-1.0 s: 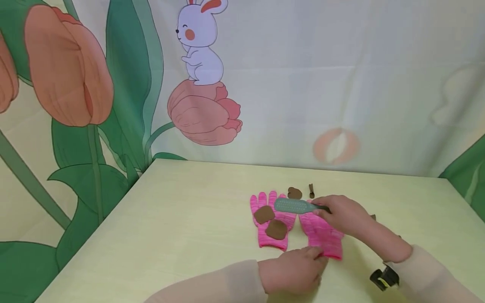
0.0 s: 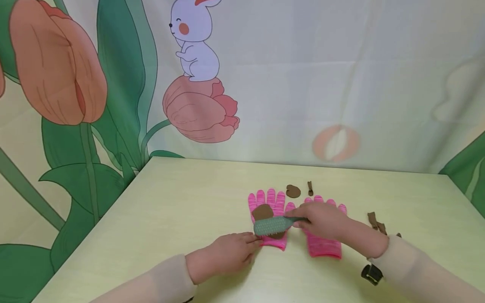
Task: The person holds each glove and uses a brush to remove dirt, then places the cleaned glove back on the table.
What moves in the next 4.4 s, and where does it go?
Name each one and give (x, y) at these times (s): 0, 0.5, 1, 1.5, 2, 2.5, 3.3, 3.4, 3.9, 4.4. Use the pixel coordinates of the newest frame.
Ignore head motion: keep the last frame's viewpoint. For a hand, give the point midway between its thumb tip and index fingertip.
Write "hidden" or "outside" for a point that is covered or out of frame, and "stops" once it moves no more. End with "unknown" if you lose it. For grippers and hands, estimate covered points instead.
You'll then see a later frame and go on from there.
grey-green cleaning brush: (278, 224) (290, 219) (288, 228) (280, 219) (301, 218) (282, 226) (282, 227) (284, 225) (289, 207) (295, 207)
brown clay dirt patch: (277, 234) (278, 233) (275, 223) (276, 231) (278, 229) (280, 234) (280, 235) (280, 234) (278, 226) (278, 219)
right hand: (278, 214) (288, 207) (287, 216) (283, 210) (299, 210) (285, 216) (284, 214) (286, 214) (291, 201) (295, 198)

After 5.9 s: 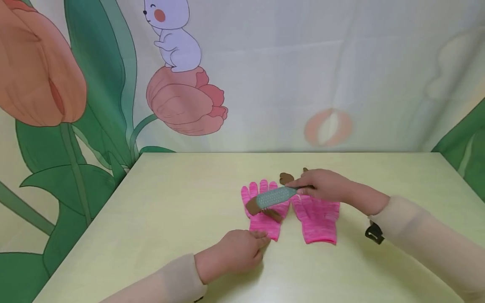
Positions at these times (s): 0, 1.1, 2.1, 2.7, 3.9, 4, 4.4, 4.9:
grey-green cleaning brush: (280, 195) (290, 192) (296, 173) (264, 199) (261, 202) (263, 204) (272, 180) (275, 199)
brown clay dirt patch: (273, 215) (278, 208) (283, 168) stops
left hand: (259, 234) (259, 234) (256, 235) (243, 227) stops
right hand: (282, 187) (289, 185) (295, 169) (267, 187) (264, 187) (265, 189) (271, 177) (275, 188)

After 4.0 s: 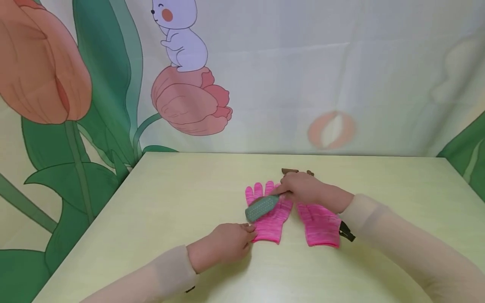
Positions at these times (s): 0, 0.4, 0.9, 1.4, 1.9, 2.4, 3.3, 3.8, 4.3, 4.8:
grey-green cleaning brush: (266, 205) (275, 182) (279, 201) (271, 206) (276, 192) (272, 204) (274, 201) (278, 183) (278, 195) (270, 185)
right hand: (268, 191) (275, 179) (279, 190) (273, 192) (278, 182) (273, 192) (275, 189) (278, 178) (277, 184) (274, 179)

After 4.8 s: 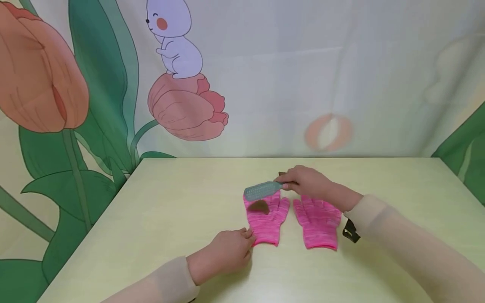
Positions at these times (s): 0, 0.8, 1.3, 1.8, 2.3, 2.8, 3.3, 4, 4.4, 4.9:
grey-green cleaning brush: (267, 189) (284, 178) (265, 206) (285, 189) (269, 165) (269, 201) (277, 191) (294, 166) (266, 185) (293, 183)
brown clay dirt patch: (258, 206) (259, 206) (264, 202) (269, 199) (258, 201) (256, 198) (263, 193) (274, 186) (274, 191) (277, 181)
right hand: (271, 182) (283, 174) (267, 193) (284, 182) (271, 166) (269, 190) (276, 183) (291, 164) (270, 177) (290, 177)

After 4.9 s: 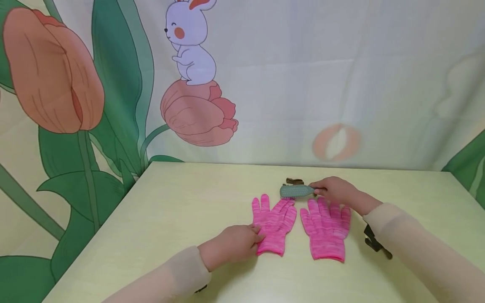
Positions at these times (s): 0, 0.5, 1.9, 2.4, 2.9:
grey-green cleaning brush: (301, 191) (310, 183) (373, 223) (369, 224) (370, 230)
right hand: (298, 184) (307, 178) (359, 219) (352, 223) unknown

